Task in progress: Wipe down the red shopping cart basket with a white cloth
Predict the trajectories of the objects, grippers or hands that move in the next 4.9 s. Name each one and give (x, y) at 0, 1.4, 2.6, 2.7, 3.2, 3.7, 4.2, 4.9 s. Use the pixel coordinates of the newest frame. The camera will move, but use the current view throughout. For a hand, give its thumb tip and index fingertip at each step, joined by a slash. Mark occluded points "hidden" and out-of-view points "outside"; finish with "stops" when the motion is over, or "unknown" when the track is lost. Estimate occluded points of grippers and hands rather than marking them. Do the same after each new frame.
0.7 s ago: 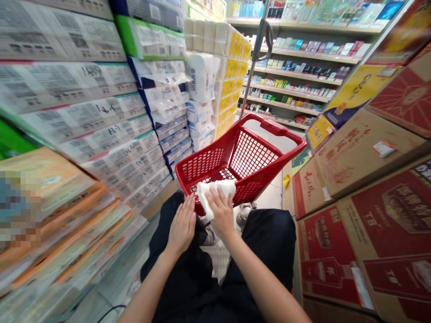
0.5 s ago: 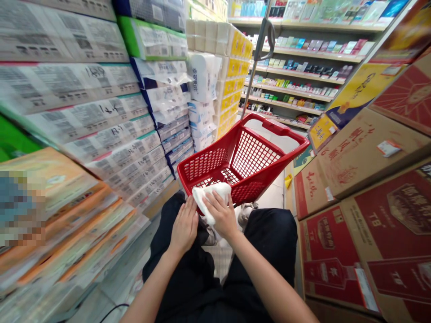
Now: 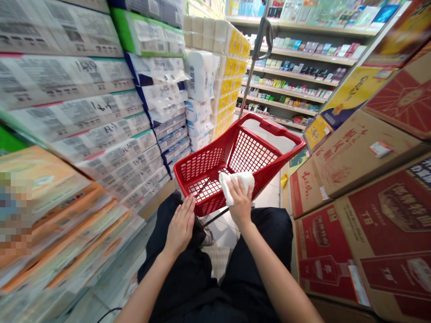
white cloth: (236, 185) (252, 177) (208, 199) (211, 196) (227, 190) (246, 180) (209, 199) (246, 182)
right hand: (232, 195)/(227, 182) (249, 187)/(243, 175) (203, 215)/(196, 201) (212, 212)/(203, 199) (221, 203)/(217, 188) (243, 191)/(237, 178) (202, 215)/(196, 201) (243, 193)/(237, 180)

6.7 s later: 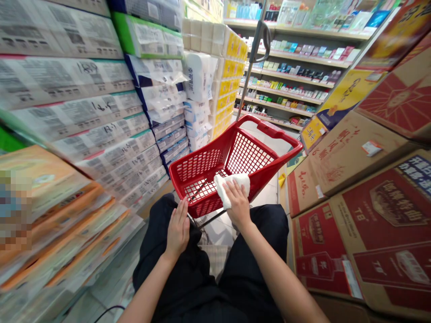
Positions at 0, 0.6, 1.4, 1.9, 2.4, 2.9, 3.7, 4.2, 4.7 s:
white cloth: (231, 187) (231, 185) (202, 201) (242, 180) (201, 201) (243, 180) (230, 186) (202, 201) (243, 180)
right hand: (228, 200)/(223, 184) (231, 198)/(224, 184) (197, 216)/(192, 200) (243, 190)/(237, 178) (195, 218)/(190, 202) (243, 191)/(236, 179) (231, 198)/(223, 184) (197, 217)/(190, 201) (243, 190)/(236, 178)

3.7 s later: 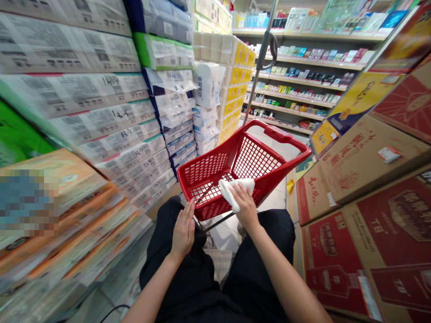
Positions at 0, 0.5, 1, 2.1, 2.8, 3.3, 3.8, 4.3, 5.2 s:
white cloth: (236, 190) (207, 204) (249, 185) (244, 188) (250, 185) (207, 206) (247, 186) (208, 204) (208, 204)
right hand: (236, 202)/(229, 188) (202, 220)/(196, 204) (249, 195)/(242, 183) (240, 200)/(235, 187) (247, 198)/(241, 184) (203, 223)/(196, 206) (247, 198)/(240, 184) (203, 221)/(197, 206) (204, 221)/(198, 205)

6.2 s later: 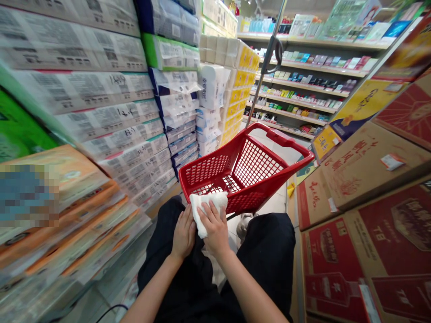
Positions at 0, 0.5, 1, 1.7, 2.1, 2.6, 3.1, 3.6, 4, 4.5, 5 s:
white cloth: (208, 206) (252, 187) (209, 205) (226, 199) (221, 200) (223, 200) (242, 192) (229, 201) (238, 204) (257, 196) (290, 189)
red shopping cart basket: (241, 173) (240, 173) (240, 173) (240, 172) (239, 172) (240, 173) (240, 173) (232, 182) (229, 186) stops
right hand: (200, 224)/(195, 208) (252, 198)/(245, 185) (203, 222)/(198, 207) (219, 213)/(215, 198) (221, 214)/(214, 200) (216, 214)/(212, 199) (239, 202)/(233, 190) (223, 215)/(219, 200) (235, 215)/(228, 202) (252, 211)/(245, 195) (290, 204)/(280, 186)

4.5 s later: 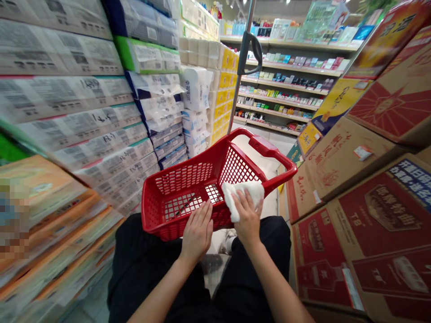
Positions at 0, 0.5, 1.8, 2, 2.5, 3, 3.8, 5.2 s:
white cloth: (242, 196) (273, 186) (228, 203) (265, 188) (225, 203) (269, 185) (277, 181) (225, 204)
right hand: (239, 211)/(231, 195) (274, 200)/(264, 183) (229, 216)/(220, 203) (266, 201)/(256, 187) (225, 217)/(216, 202) (271, 197)/(261, 183) (277, 195)/(268, 180) (221, 220)/(215, 204)

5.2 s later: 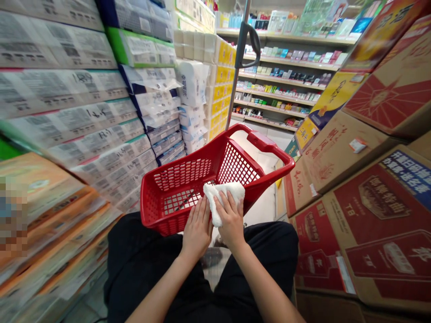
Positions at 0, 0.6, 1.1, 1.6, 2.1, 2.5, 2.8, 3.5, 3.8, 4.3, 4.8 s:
white cloth: (223, 197) (223, 197) (260, 180) (226, 195) (261, 180) (223, 197) (255, 184) (222, 197) (265, 179) (221, 199) (264, 180)
right hand: (219, 213)/(213, 198) (219, 209)/(211, 195) (258, 192)/(252, 175) (216, 206)/(215, 192) (257, 190)/(254, 176) (213, 210)/(211, 195) (249, 197)/(244, 183) (218, 210)/(212, 195) (260, 190)/(255, 177) (213, 212)/(210, 196) (258, 188)/(256, 175)

